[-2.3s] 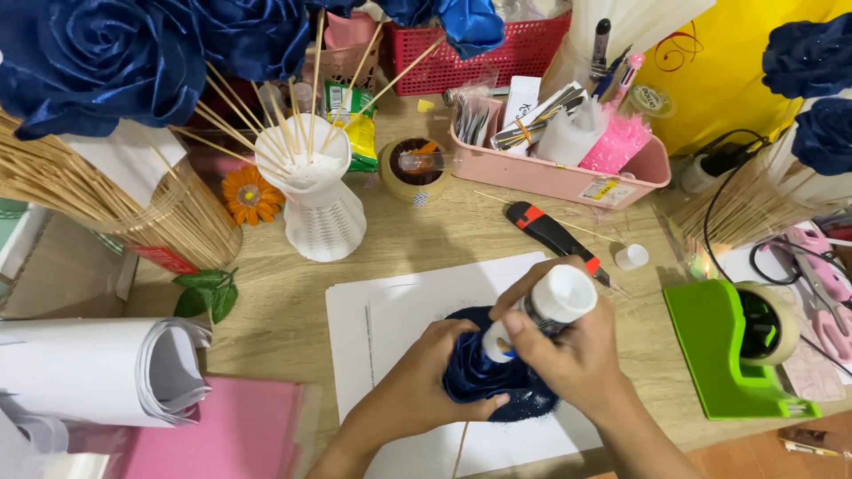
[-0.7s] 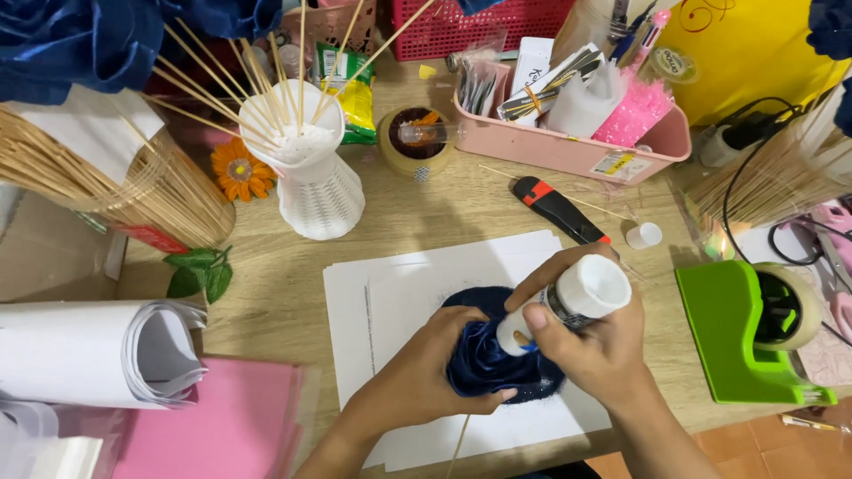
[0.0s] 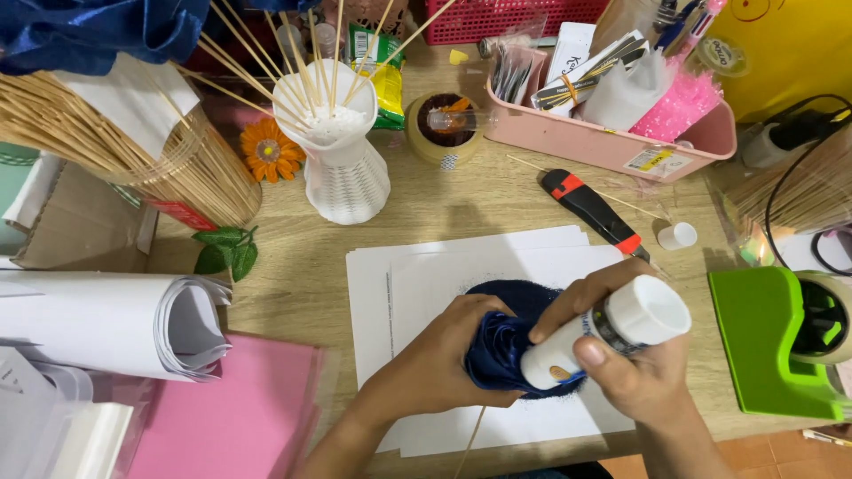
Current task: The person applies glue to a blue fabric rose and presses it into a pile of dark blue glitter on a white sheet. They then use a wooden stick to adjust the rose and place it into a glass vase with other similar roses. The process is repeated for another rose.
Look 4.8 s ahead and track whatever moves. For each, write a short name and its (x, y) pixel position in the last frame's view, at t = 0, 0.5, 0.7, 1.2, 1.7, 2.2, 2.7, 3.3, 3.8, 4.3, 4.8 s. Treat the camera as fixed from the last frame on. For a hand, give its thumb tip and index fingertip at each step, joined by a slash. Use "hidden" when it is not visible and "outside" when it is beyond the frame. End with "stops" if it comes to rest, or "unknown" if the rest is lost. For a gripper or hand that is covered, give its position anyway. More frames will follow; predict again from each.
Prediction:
white glue bottle: (603, 333) (612, 335) (595, 326) (614, 336) (560, 371) (600, 358) (540, 315) (576, 349) (548, 290) (618, 332) (608, 353)
left hand: (518, 399)/(514, 321) (522, 399)/(517, 324) (529, 400)/(519, 335) (518, 396)/(517, 334) (528, 408)/(525, 346) (520, 404)/(519, 322) (526, 393)/(533, 301) (520, 401)/(514, 326) (523, 399)/(529, 328) (509, 387)/(501, 317) (511, 385)/(504, 325)
right hand: (575, 342)/(576, 303) (585, 344)/(596, 307) (566, 337)/(591, 297) (591, 344)/(607, 304) (522, 389)/(547, 335) (563, 376)/(577, 326) (504, 332)/(524, 287) (538, 362)/(561, 319) (509, 296)/(516, 279) (584, 331)/(608, 297) (576, 355)/(604, 318)

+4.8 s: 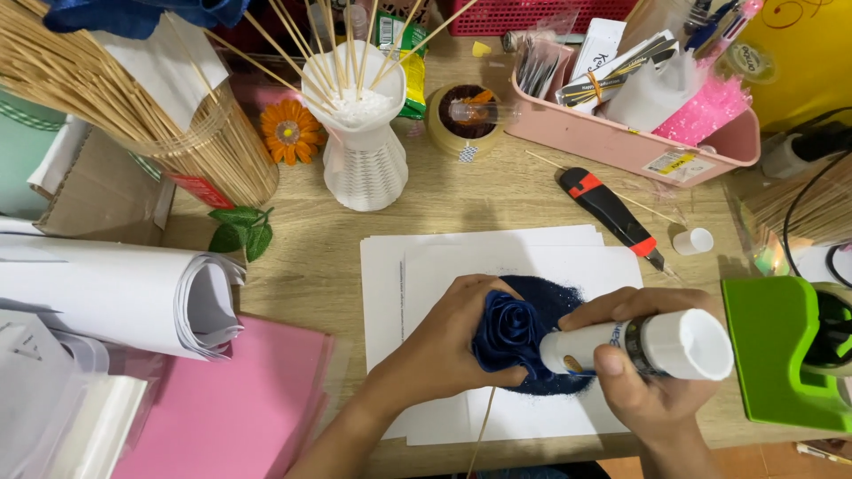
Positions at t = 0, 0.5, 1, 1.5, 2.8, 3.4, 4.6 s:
white glue bottle: (634, 347) (618, 360) (562, 368) (566, 360) (568, 375) (571, 360) (622, 304)
left hand: (527, 377)/(522, 317) (528, 377)/(523, 312) (533, 379)/(522, 315) (528, 369)/(522, 312) (523, 354)/(519, 315) (526, 366)/(521, 316) (536, 376)/(519, 311)
right hand: (601, 347)/(629, 313) (582, 369)/(611, 321) (531, 371)/(566, 329) (540, 370)/(562, 328) (535, 398)/(553, 343) (535, 380)/(562, 324) (599, 308)/(619, 277)

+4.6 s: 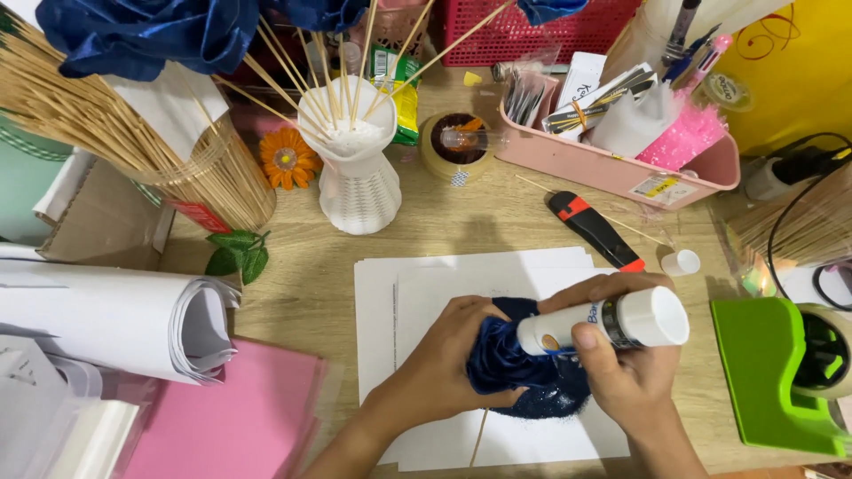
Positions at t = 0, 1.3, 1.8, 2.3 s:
blue fabric rose on a wooden stick: (505, 355) (494, 347) (494, 345) (480, 317)
white glue bottle: (602, 325) (567, 362) (587, 340) (716, 318)
left hand: (524, 397)/(507, 332) (526, 380)/(504, 337) (515, 384)/(502, 321) (503, 352)/(495, 311)
right hand: (580, 329)/(599, 298) (550, 371)/(566, 331) (559, 349)/(580, 312) (765, 324)/(717, 304)

